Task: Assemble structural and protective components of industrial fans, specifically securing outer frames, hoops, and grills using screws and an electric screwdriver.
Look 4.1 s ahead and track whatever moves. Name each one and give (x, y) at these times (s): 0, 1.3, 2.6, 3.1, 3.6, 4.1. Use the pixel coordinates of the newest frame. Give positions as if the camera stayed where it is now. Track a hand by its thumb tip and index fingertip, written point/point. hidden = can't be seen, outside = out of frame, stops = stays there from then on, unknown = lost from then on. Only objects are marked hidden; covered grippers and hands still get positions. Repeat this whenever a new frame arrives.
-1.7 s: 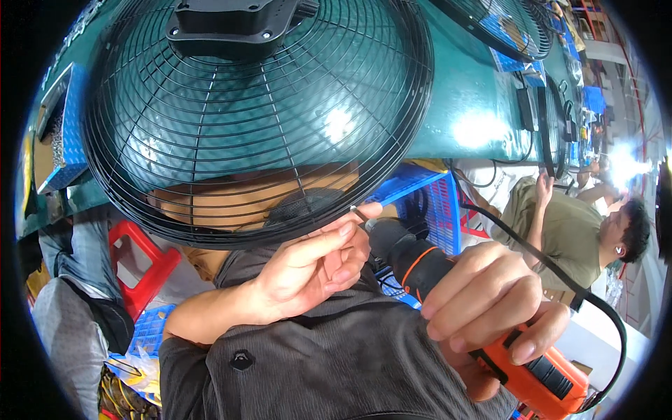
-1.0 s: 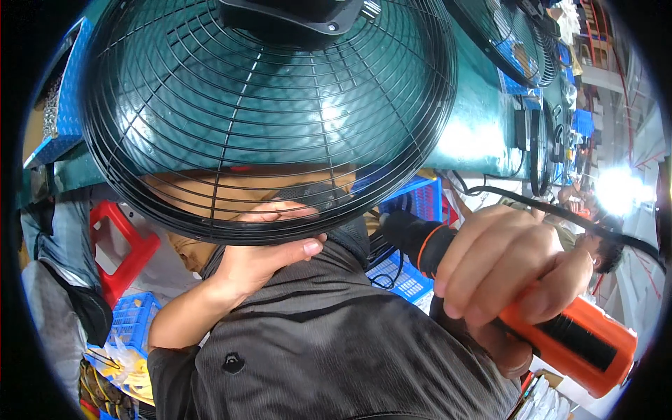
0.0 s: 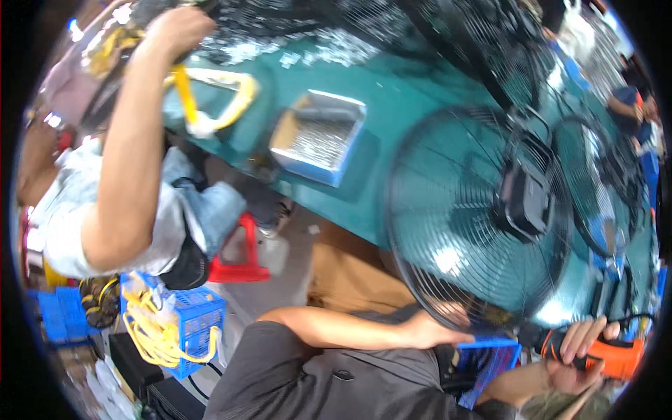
round black wire fan grill assembly: (481, 218) (479, 251) (479, 251) (479, 251) (479, 251) (466, 248)
orange and black electric screwdriver: (588, 352) (591, 311) (508, 391) (507, 388) (501, 381) (503, 364)
small silver screw: hidden hidden (436, 343) (463, 327) (458, 322) (462, 310)
left hand: (467, 344)/(466, 327) (308, 146)/(308, 143) (435, 330)/(436, 342) (437, 334)/(457, 336) (433, 334)/(452, 338) (427, 328)/(429, 311)
right hand: (599, 365)/(608, 327) (595, 295)/(603, 288) outside/(551, 400) outside/(540, 405) outside/(527, 396) (486, 399)/(530, 374)

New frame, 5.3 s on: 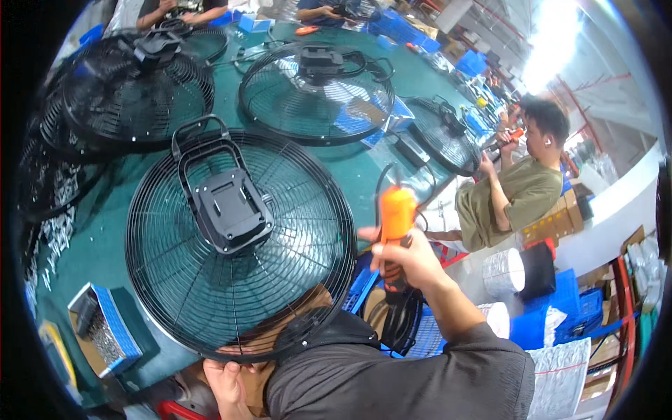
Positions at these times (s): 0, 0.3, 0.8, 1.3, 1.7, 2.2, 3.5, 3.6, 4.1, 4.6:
round black wire fan grill assembly: (242, 244) (242, 240) (231, 262) stops
orange and black electric screwdriver: (396, 241) (386, 249) (396, 186) (405, 201) (404, 208) (403, 200) (380, 368) (380, 368) (377, 367) (342, 372)
small silver screw: hidden hidden hidden hidden hidden hidden (298, 372) (301, 371) (290, 353) (270, 356)
left hand: (232, 363)/(236, 351) (251, 357)/(254, 349) (300, 383)/(291, 363) (105, 342)/(96, 326) (111, 338)/(110, 334) (105, 344)/(102, 340) (283, 369)/(296, 375) (286, 366)/(299, 372) (292, 366)/(308, 349) (292, 363)/(298, 355)
right hand: (374, 250)/(367, 239) (368, 251)/(363, 246) (388, 170)/(380, 162) (389, 193)/(391, 172) (382, 206)/(388, 182) (391, 193)/(394, 173) (433, 393)/(430, 357) (431, 395)/(428, 359) (415, 410)/(413, 382) (381, 419)/(349, 392)

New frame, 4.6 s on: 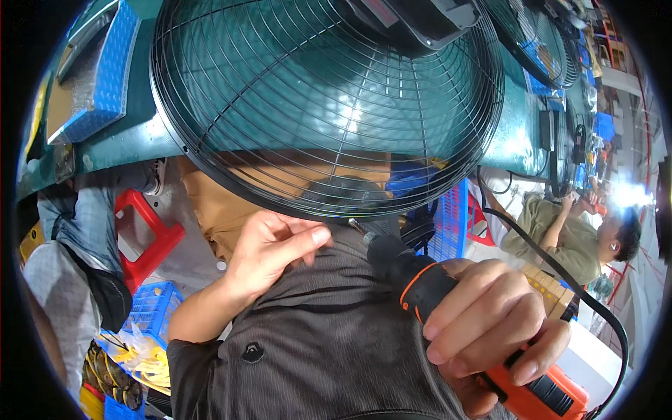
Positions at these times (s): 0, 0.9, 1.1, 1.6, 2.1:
round black wire fan grill assembly: (331, 92) (322, 86) (322, 81) (348, 60) (360, 62)
orange and black electric screwdriver: (475, 328) (471, 339) (545, 294) (520, 191) (562, 146)
small silver screw: (352, 222) (321, 227) (350, 223) hidden hidden
left hand: (327, 234)/(337, 226) (311, 220)/(298, 197) (251, 197)/(259, 176) (223, 180)/(238, 168) (306, 247)/(303, 221)
right hand: (468, 418)/(528, 387) (435, 390)/(453, 396) (560, 356)/(582, 335) (509, 180)/(504, 164) (572, 127)/(565, 113)

